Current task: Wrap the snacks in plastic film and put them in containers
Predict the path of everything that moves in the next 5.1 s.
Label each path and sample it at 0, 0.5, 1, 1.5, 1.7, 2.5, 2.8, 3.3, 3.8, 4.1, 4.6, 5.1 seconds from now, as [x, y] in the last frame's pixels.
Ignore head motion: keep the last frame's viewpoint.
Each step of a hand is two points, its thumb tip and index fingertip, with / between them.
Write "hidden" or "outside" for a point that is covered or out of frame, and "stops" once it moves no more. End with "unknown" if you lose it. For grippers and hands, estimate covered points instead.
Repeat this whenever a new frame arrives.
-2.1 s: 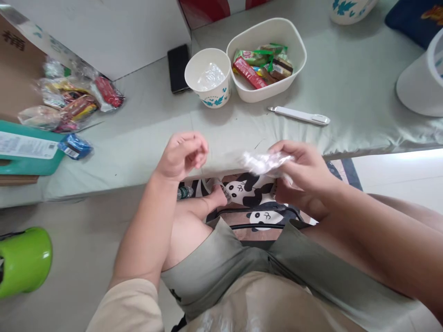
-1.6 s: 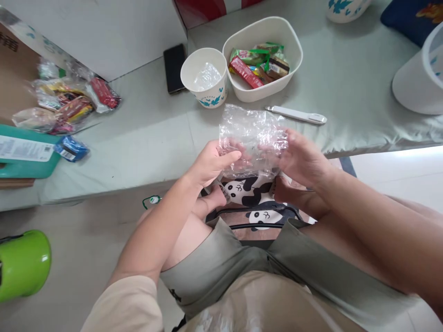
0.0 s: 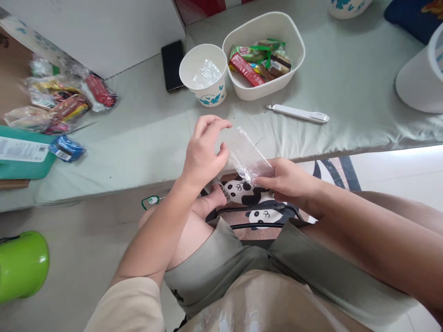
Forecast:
small clear plastic film: [246, 155] [254, 165] [259, 157] [267, 147] [257, 143] [246, 122] [254, 114] [196, 51] hidden hidden hidden hidden
wrapped brown and orange snack bars: [69, 111] [69, 111] [69, 111] [69, 111] [69, 111] [69, 111] [69, 111] [69, 111] [69, 111] [69, 111] [57, 118] [56, 118]
left hand: [222, 147]/[233, 130] [248, 165]/[258, 146] [253, 162]/[261, 136] [260, 154]/[261, 140] [249, 150]/[249, 133] [242, 119]/[243, 102] [198, 93]/[196, 95] [170, 92]/[169, 99] [131, 90]/[138, 105] [115, 118]/[124, 118] [109, 139]/[109, 135] [105, 139]/[107, 136]
right hand: [253, 182]/[254, 184] [250, 176]/[251, 177] [265, 156]/[251, 167] [263, 153]/[263, 140] [263, 146]/[269, 124] [250, 129]/[253, 117] [253, 121]/[257, 118] [214, 74]/[207, 67] unknown

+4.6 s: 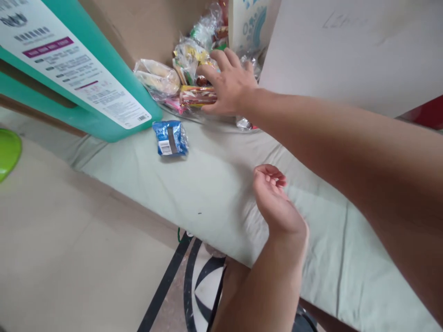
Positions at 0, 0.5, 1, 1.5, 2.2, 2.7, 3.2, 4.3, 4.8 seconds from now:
bunch of red, white and brown snack sticks: [246, 121] [246, 121] [246, 121] [246, 121] [246, 121] hidden hidden [408, 262] outside
large clear plastic film: hidden hidden hidden hidden hidden hidden hidden [371, 242] outside
wrapped yellow and white snack bundle: hidden hidden hidden [216, 92] [223, 101] [248, 131] [276, 119] stops
wrapped brown and orange snack bars: [198, 96] [199, 97] [201, 115] [200, 125] [200, 125] [200, 125] [199, 147] [235, 161] [235, 161]
small dark brown snack packet: [206, 74] [206, 74] [206, 74] [206, 74] [204, 114] [226, 124] stops
small white and green snack packet: [185, 65] [185, 65] [185, 65] [185, 65] [185, 65] [185, 65] [201, 93] [228, 111] [228, 111]
left hand: [259, 176]/[269, 176] [256, 173]/[268, 178] [248, 174]/[261, 178] [247, 173]/[265, 178] [250, 172]/[269, 176] [242, 175]/[259, 185] [236, 178]/[252, 192] [340, 173]/[365, 208] outside
right hand: [203, 111]/[200, 77] [196, 112]/[196, 80] [208, 129]/[201, 100] [215, 97]/[218, 82] [217, 113]/[223, 97] [235, 145]/[244, 115] [174, 147]/[178, 118] [399, 274]/[410, 226] outside

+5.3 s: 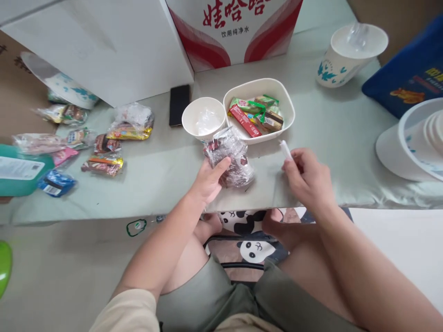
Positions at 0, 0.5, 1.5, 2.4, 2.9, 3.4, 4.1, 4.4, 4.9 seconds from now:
white utility knife: [287, 154] [242, 172] [288, 172] stops
bunch of red, white and brown snack sticks: [229, 159] [213, 155] [202, 175] [206, 182] [209, 189] [208, 184] [216, 190] [215, 187] [213, 187]
large clear plastic film: [229, 159] [211, 155] [201, 175] [201, 180] [206, 186] [205, 185] [198, 189] [203, 192] [202, 196]
left hand: [231, 156]/[230, 149] [212, 156]/[212, 145] [198, 170]/[199, 170] [166, 175]/[166, 174] [193, 181]/[195, 179] [188, 177]/[191, 179] [194, 195]/[197, 174] [191, 214]/[196, 172] [189, 213]/[197, 173]
right hand: [282, 162]/[282, 163] [239, 178]/[249, 193] [216, 189]/[206, 178] [247, 171]/[240, 174] [236, 186]/[232, 181] [259, 174]/[252, 176] [237, 195]/[219, 180] [230, 195]/[211, 170] [227, 194]/[214, 170]

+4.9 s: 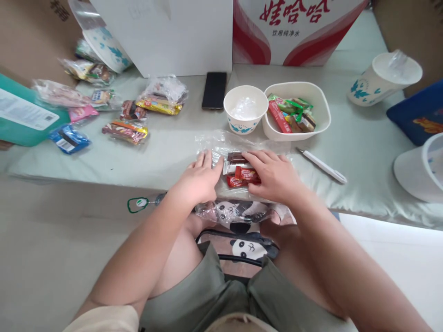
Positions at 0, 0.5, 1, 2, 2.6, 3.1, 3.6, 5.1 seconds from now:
bunch of red, white and brown snack sticks: [240, 171] [241, 170] [240, 172] [243, 176] [252, 164] [307, 142] [287, 103] [297, 107]
large clear plastic film: [230, 177] [230, 181] [231, 182] [235, 185] [235, 185] [246, 174] [241, 168] [242, 169]
left hand: [207, 194]/[220, 157] [208, 193]/[220, 158] [208, 193]/[220, 158] [232, 182]/[241, 164] [240, 172]/[252, 143] [259, 157]/[257, 143] [262, 175]/[261, 169] [262, 174]/[264, 166]
right hand: [251, 181]/[241, 156] [246, 178]/[243, 158] [241, 178]/[244, 162] [247, 176]/[246, 165] [248, 178]/[254, 152] [287, 152]/[294, 140] [281, 111]/[301, 83] [276, 175]/[267, 165]

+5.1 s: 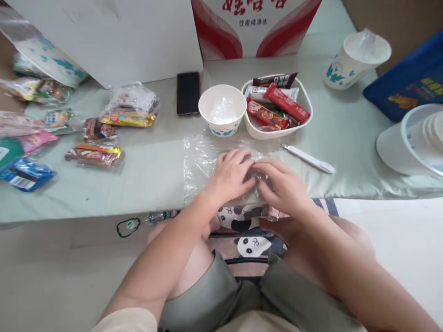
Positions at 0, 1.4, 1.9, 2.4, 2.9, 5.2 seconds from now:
large clear plastic film: [232, 175] [257, 179] [253, 179] [266, 185] [252, 179] [274, 223]
left hand: [253, 177]/[254, 168] [218, 200]/[222, 202] [208, 184]/[203, 187] [207, 181]/[202, 183] [208, 178]/[201, 177] [255, 217]/[264, 187]
right hand: [267, 177]/[256, 169] [303, 181]/[302, 183] [304, 179]/[296, 185] [319, 166]/[318, 179] [297, 179]/[302, 182] [306, 220]/[304, 219]

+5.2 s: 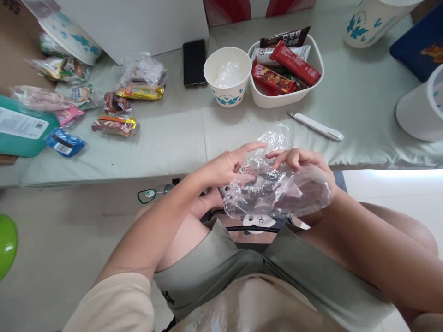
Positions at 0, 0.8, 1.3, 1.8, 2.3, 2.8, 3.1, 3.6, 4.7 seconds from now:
large clear plastic film: [271, 180] [256, 154] [260, 142] [249, 148] [242, 145] [255, 151] [255, 149] [255, 147] [261, 156]
left hand: [254, 177]/[265, 151] [236, 174]/[238, 165] [241, 160]/[239, 165] [232, 152]/[228, 166] [230, 156]/[214, 166] [261, 169]/[255, 165] [243, 163]/[247, 162] [243, 147]/[242, 134] [264, 152]/[258, 147]
right hand: [297, 166]/[300, 174] [277, 159]/[281, 178] [275, 152]/[276, 165] [272, 147]/[272, 131] [253, 168]/[245, 159] [268, 160]/[259, 162] [263, 163]/[261, 149] [274, 151]/[267, 138] [261, 155]/[267, 157]

